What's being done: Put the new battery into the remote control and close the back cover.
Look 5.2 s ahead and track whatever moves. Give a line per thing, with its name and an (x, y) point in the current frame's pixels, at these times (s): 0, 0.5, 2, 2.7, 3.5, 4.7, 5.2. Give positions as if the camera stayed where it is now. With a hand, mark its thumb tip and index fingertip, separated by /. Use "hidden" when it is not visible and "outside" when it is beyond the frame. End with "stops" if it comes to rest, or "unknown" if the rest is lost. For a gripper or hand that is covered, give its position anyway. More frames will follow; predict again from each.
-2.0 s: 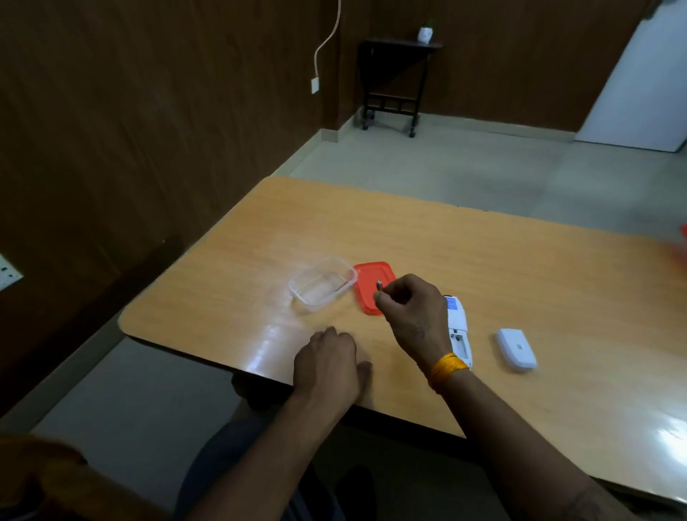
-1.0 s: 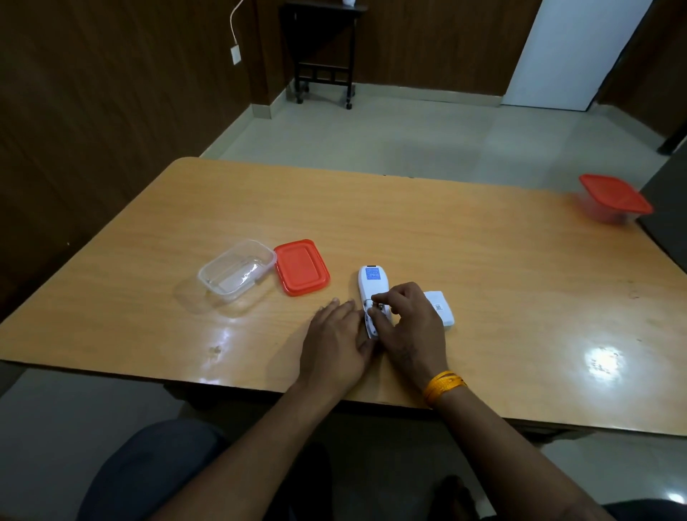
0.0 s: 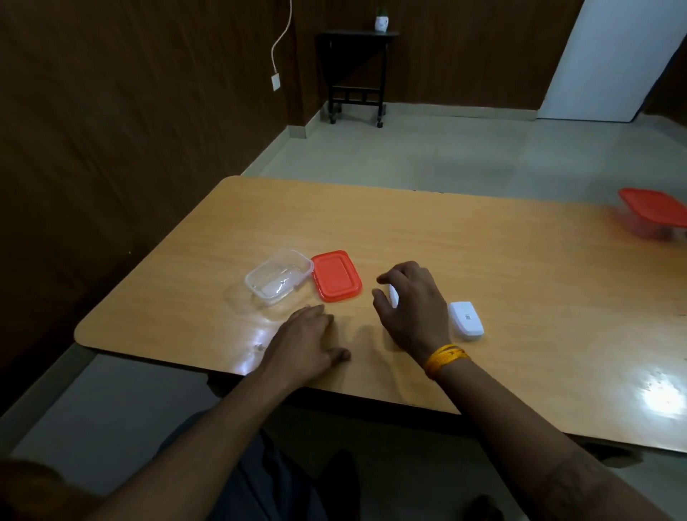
small red battery: hidden hidden hidden (438, 304) (412, 316) (412, 319) (413, 322)
left hand: (351, 350)/(331, 312) (323, 347)/(300, 310) (325, 345)/(305, 311) (421, 355)/(392, 307) (420, 339)/(396, 292) (424, 340)/(395, 293) (400, 340)/(396, 294)
right hand: (378, 292)/(383, 283) (312, 264)/(300, 261) (289, 268)/(296, 265) (443, 300)/(433, 291) (418, 324)/(422, 329) (405, 325)/(421, 328) (455, 327)/(471, 323)

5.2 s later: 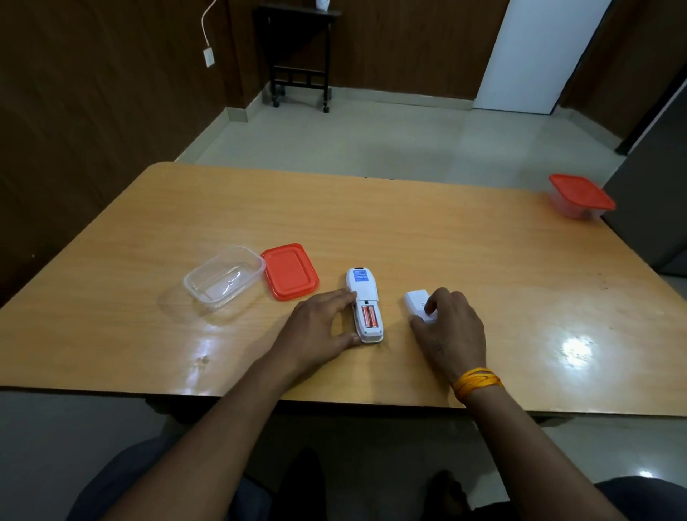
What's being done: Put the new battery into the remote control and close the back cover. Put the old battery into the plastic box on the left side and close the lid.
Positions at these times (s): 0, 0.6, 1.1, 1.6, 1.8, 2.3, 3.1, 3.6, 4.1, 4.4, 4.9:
white remote control: (365, 305) (364, 300) (361, 298) (368, 292) (384, 297) (385, 303) (390, 307) stops
white battery cover: (420, 305) (371, 319) (367, 315) (374, 306) hidden hidden hidden hidden hidden hidden hidden
red plastic lid: (290, 271) (290, 271) (290, 271) (290, 271) (290, 271) (290, 271) (298, 262) (254, 251) (226, 266) (220, 268) (218, 270)
left hand: (360, 335)/(354, 288) (336, 321)/(353, 286) (329, 318)/(352, 288) (339, 319)/(343, 274) (344, 324)/(334, 276) (339, 326)/(326, 285) (296, 290)/(290, 280) (197, 227)/(209, 241) (181, 264)/(186, 266) (174, 264)/(181, 265) (175, 271)/(183, 276)
right hand: (414, 316)/(429, 311) (360, 323)/(372, 300) (358, 320)/(369, 316) (363, 313)/(391, 296) (383, 301)/(408, 294) (370, 310)/(403, 297) (315, 271)/(323, 287) (300, 262)/(293, 253) (259, 247)/(259, 242) (254, 249)/(252, 245) (250, 248)/(248, 244)

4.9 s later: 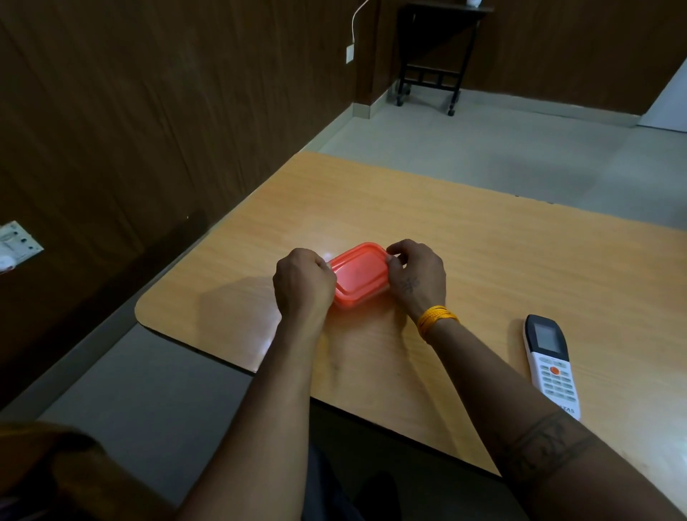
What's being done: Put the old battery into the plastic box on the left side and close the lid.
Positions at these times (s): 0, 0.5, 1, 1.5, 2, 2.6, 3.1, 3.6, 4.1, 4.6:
white remote control: (552, 366) (552, 366) (552, 366) (552, 366) (552, 366) (552, 366) (552, 366) (552, 366) (531, 329) (511, 284)
red plastic lid: (359, 273) (367, 287) (373, 295) (355, 289) (216, 270) (193, 276) stops
clear plastic box: (359, 287) (367, 299) (373, 306) (354, 302) (216, 282) (195, 289) stops
left hand: (319, 265)/(324, 270) (350, 251)/(333, 285) (358, 242)/(359, 287) (331, 273)/(325, 286) (188, 267)/(188, 260) (152, 252)/(153, 256) (310, 255)/(319, 263) (526, 341)/(525, 346) (514, 330)/(515, 318) (493, 285)/(497, 276)
right hand: (392, 256)/(389, 250) (392, 265)/(386, 260) (407, 253)/(389, 294) (397, 257)/(391, 282) (232, 283)/(243, 277) (214, 267)/(224, 283) (399, 279)/(388, 298) (593, 363)/(584, 365) (558, 340)/(550, 338) (533, 292)/(521, 292)

